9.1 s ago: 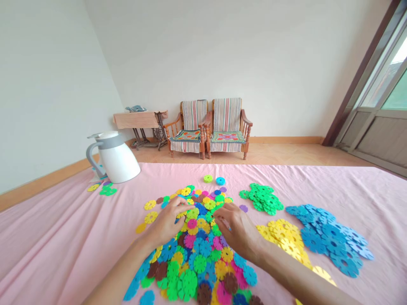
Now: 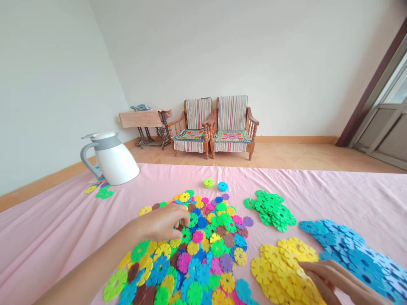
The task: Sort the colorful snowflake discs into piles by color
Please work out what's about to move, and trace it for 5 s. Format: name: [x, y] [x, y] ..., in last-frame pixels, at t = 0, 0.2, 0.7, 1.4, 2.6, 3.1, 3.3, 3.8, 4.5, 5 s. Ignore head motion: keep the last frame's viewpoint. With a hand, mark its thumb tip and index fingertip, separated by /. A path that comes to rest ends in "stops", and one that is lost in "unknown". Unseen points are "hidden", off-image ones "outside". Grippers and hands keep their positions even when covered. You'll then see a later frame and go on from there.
small green snowflake disc: hidden hidden hidden [179, 225] [253, 207] [250, 203] stops
green snowflake disc: hidden hidden hidden hidden [230, 225] [231, 224] [227, 225] [229, 222] [223, 215] [222, 209]
left hand: [178, 235]/[185, 232] [176, 243]/[180, 236] [181, 244]/[182, 236] [184, 241]/[180, 233] [253, 203]/[251, 203] [235, 227]/[237, 220] [228, 235]/[229, 224] [229, 221]/[228, 218] [225, 214]/[228, 212] [190, 223]/[195, 215]

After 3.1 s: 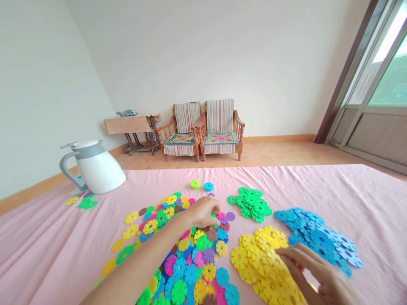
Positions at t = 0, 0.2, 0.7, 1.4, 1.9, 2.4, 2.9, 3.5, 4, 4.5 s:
green snowflake disc: [214, 221] [211, 223] [211, 219] [207, 213] [206, 208] [219, 212] [240, 200] hidden hidden hidden
left hand: [218, 223]/[219, 217] [211, 231]/[213, 221] [210, 218]/[209, 215] [208, 212]/[211, 210] [175, 224]/[181, 216] [217, 208]/[217, 208] [237, 199]/[238, 198] [167, 214]/[170, 213] [164, 224]/[171, 215] [185, 211]/[187, 208]

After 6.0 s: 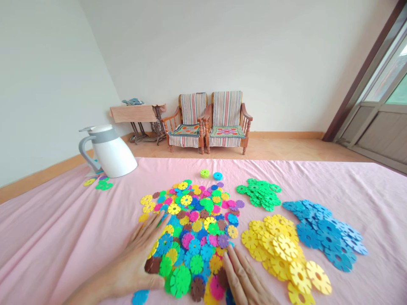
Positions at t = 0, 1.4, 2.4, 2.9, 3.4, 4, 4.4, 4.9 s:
left hand: [163, 282]/[167, 220] [173, 210]/[179, 203] [178, 205]/[179, 196] [194, 200]/[199, 194] [188, 191]/[194, 192] [197, 190]/[210, 185] [207, 198]/[219, 193] [165, 196]/[168, 195]
right hand: [227, 289]/[222, 259] [215, 252]/[205, 253] [217, 269]/[204, 267] [216, 269]/[205, 267] [216, 267]/[208, 270] [215, 266]/[207, 269] [217, 266]/[207, 268] [225, 223]/[217, 213]

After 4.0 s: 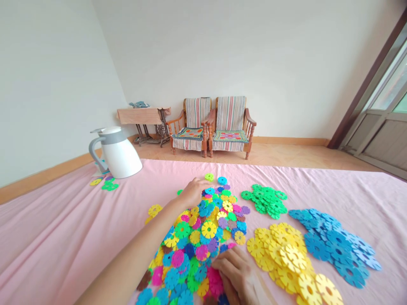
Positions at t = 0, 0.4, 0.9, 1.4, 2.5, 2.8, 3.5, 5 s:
blue snowflake disc: hidden hidden [226, 217] [225, 217] [223, 180] stops
left hand: [202, 194]/[215, 189] [212, 202]/[223, 198] [170, 199]/[173, 198] [169, 202]/[173, 203] stops
right hand: [220, 273]/[212, 275] [222, 273]/[212, 274] [230, 229]/[222, 218] [235, 226]/[221, 210] [223, 181]/[224, 176] [221, 179]/[223, 175] [223, 214]/[216, 210] [314, 214]/[313, 216]

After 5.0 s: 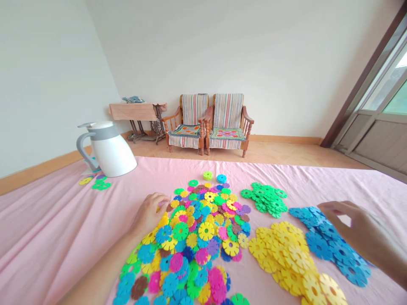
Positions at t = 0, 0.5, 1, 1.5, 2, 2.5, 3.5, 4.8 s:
large yellow snowflake disc: [231, 247] [231, 245] [257, 231] [312, 247] stops
large yellow snowflake disc: [206, 230] [206, 230] [206, 230] [206, 230] [206, 230] [200, 230] [277, 231] [286, 233]
left hand: [166, 203]/[170, 202] [167, 203]/[171, 202] [167, 202]/[170, 202] [167, 202]/[170, 202] [166, 203]/[169, 203] [167, 203]/[170, 204] [166, 203]/[170, 204] [175, 206]/[179, 205]
right hand: [317, 213]/[315, 215] [233, 258]/[228, 246] [260, 236]/[256, 237] [264, 242]/[253, 230] [240, 251]/[226, 233] [206, 235]/[199, 227] [277, 236]/[276, 244] [229, 220]/[224, 227]

